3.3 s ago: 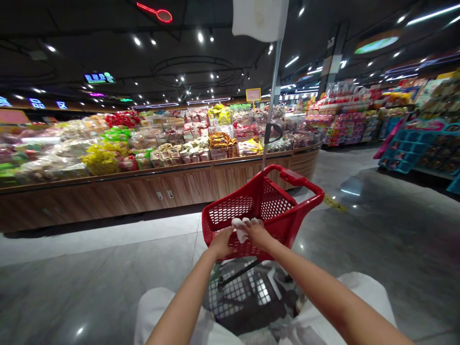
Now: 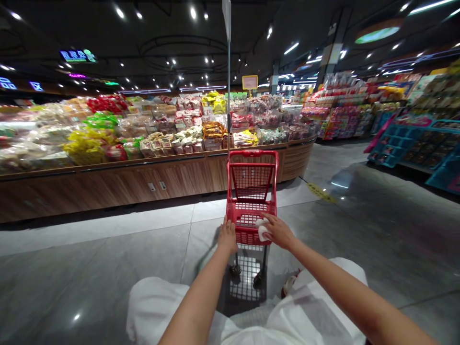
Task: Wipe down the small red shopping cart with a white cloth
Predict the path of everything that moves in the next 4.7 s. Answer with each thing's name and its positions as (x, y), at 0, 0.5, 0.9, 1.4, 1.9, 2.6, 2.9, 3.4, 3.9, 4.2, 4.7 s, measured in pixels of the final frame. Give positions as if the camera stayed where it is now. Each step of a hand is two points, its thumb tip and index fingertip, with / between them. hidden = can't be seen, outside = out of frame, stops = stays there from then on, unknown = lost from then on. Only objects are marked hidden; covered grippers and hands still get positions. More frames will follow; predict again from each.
white cloth: (262, 229) (245, 230) (243, 229) (258, 231) (239, 233) (236, 231) (261, 231) (263, 231) (242, 232) (251, 232) (256, 238)
left hand: (235, 247)/(233, 223) (232, 246)/(228, 224) (236, 244)/(229, 224) (228, 245)/(227, 226) (228, 244)/(228, 225) (230, 250)/(231, 226) (235, 252)/(233, 226) (233, 251)/(236, 227) (232, 253)/(236, 230) (242, 246)/(246, 228) (237, 241)/(240, 216)
right hand: (264, 233)/(261, 225) (247, 236)/(245, 226) (244, 235)/(242, 228) (262, 238)/(254, 229) (242, 236)/(237, 229) (240, 234)/(234, 228) (266, 236)/(257, 229) (266, 236)/(259, 228) (242, 236)/(237, 230) (255, 237)/(247, 230) (260, 242)/(251, 232)

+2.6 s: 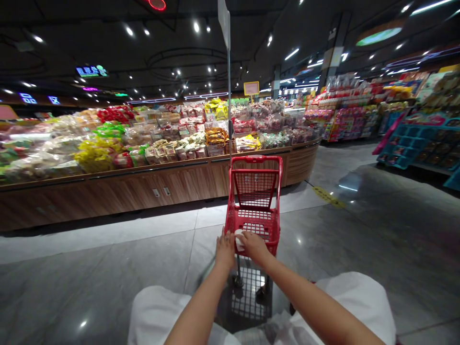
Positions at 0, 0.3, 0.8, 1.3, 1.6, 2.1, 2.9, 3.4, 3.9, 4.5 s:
small red shopping cart: (254, 209) (254, 211) (257, 210) (258, 211) (258, 208) (248, 210) (236, 213) (235, 213) (243, 215) (245, 218)
white cloth: (239, 240) (265, 240) (267, 240) (245, 241) (254, 240) (260, 247) (250, 237) (262, 233) (245, 222) (278, 232)
left hand: (233, 260)/(234, 234) (238, 262)/(236, 234) (236, 261)/(239, 235) (235, 263)/(239, 239) (245, 256)/(250, 236) (240, 250)/(243, 224) (242, 255)/(242, 226) (215, 222)/(215, 203) (226, 218)/(222, 214) (229, 220)/(226, 216)
right hand: (243, 243)/(237, 237) (270, 245)/(261, 238) (270, 245)/(262, 237) (245, 245)/(240, 238) (259, 246)/(251, 239) (264, 252)/(254, 241) (255, 245)/(248, 233) (270, 237)/(262, 230) (252, 226)/(244, 217) (281, 236)/(277, 228)

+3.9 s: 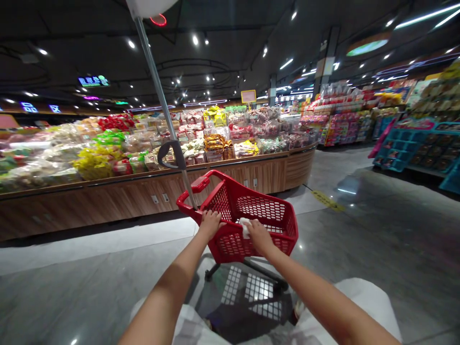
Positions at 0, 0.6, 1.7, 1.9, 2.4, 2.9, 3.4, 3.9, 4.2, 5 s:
small red shopping cart: (243, 220) (245, 224) (250, 224) (250, 223) (252, 224) (252, 224) (254, 225) (261, 227) (263, 227) (247, 210)
white cloth: (245, 227) (278, 236) (238, 223) (262, 229) (241, 224) (294, 235) (245, 227) (272, 232) (219, 224) (257, 205)
left hand: (225, 223)/(222, 220) (228, 226)/(226, 222) (236, 224)/(235, 221) (236, 227)/(235, 223) (238, 226)/(236, 222) (237, 226)/(236, 222) (237, 230)/(239, 224) (206, 206)/(211, 201) (211, 211)/(211, 213) (249, 209)/(251, 205)
right hand: (251, 231)/(243, 222) (281, 240)/(277, 232) (244, 227)/(237, 219) (271, 236)/(262, 227) (248, 230)/(241, 219) (301, 240)/(293, 230) (251, 233)/(244, 225) (281, 242)/(270, 230) (223, 229)/(217, 216) (257, 214)/(251, 205)

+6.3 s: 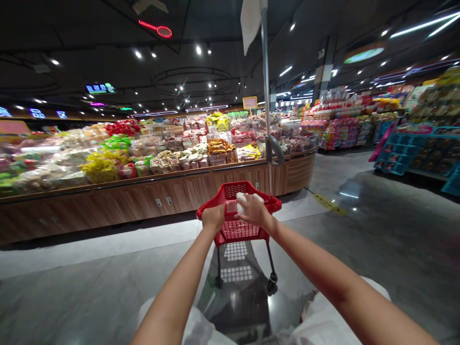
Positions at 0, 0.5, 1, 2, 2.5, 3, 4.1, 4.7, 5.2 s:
small red shopping cart: (239, 212) (241, 212) (240, 213) (243, 213) (242, 213) (244, 212) (250, 211) (248, 208) (244, 213)
white cloth: (241, 203) (255, 203) (251, 201) (260, 201) (256, 197) (243, 196) (264, 198) (267, 210) (277, 203)
left hand: (224, 206)/(223, 213) (228, 208)/(226, 215) (227, 209)/(225, 215) (231, 208)/(228, 214) (230, 207)/(227, 213) (234, 207)/(231, 212) (229, 207)/(237, 209) (257, 219)/(258, 213) (259, 221)/(259, 210)
right hand: (235, 216)/(236, 201) (256, 202)/(252, 200) (248, 205)/(243, 203) (259, 199)/(257, 199) (254, 203)/(250, 201) (236, 208)/(231, 205) (257, 206)/(252, 204) (276, 215)/(267, 216) (272, 209)/(269, 207)

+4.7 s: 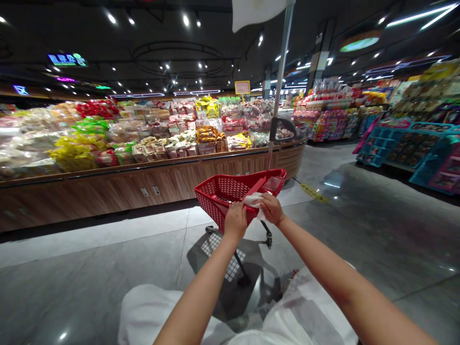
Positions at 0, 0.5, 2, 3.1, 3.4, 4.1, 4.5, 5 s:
small red shopping cart: (235, 198) (231, 203) (245, 207) (254, 209) (249, 205) (231, 201) (216, 203) (211, 206)
white cloth: (253, 200) (263, 194) (233, 215) (256, 228) (264, 214) (243, 228) (226, 238) (236, 238)
left hand: (244, 209)/(245, 203) (246, 211)/(246, 200) (215, 237)/(219, 222) (228, 239)/(224, 237) (245, 236)/(240, 233) (229, 245)/(226, 228) (227, 252)/(224, 226) (235, 242)/(234, 231)
right hand: (261, 205)/(253, 206) (258, 200)/(256, 198) (231, 223)/(226, 219) (257, 228)/(252, 225) (265, 219)/(258, 216) (241, 229)/(236, 224) (225, 238)/(223, 225) (236, 233)/(232, 224)

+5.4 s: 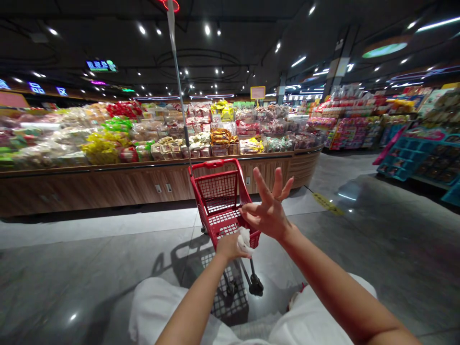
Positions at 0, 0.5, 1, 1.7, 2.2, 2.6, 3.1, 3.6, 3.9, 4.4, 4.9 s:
small red shopping cart: (224, 207) (224, 207) (224, 207) (229, 206) (231, 207) (231, 206) (232, 207) (231, 208) (231, 207) (230, 207) (236, 207)
white cloth: (244, 242) (244, 246) (241, 245) (255, 229) (262, 225) (267, 219) (252, 234) (258, 234) (255, 237) (260, 234) (251, 243)
left hand: (251, 259)/(243, 236) (250, 256)/(240, 237) (243, 257)/(237, 228) (234, 252)/(232, 235) (248, 253)/(244, 235) (255, 252)/(249, 243) (244, 253)/(240, 244) (240, 254)/(236, 245) (238, 254)/(235, 244) (237, 254)/(233, 246) (241, 256)/(245, 224)
right hand: (244, 209)/(245, 211) (237, 225)/(239, 231) (235, 238)/(228, 223) (260, 237)/(256, 231) (264, 229)/(260, 227) (271, 227)/(262, 223) (249, 242)/(243, 237) (260, 244)/(253, 229) (255, 245)/(248, 234) (261, 239)/(254, 232) (253, 252)/(246, 241)

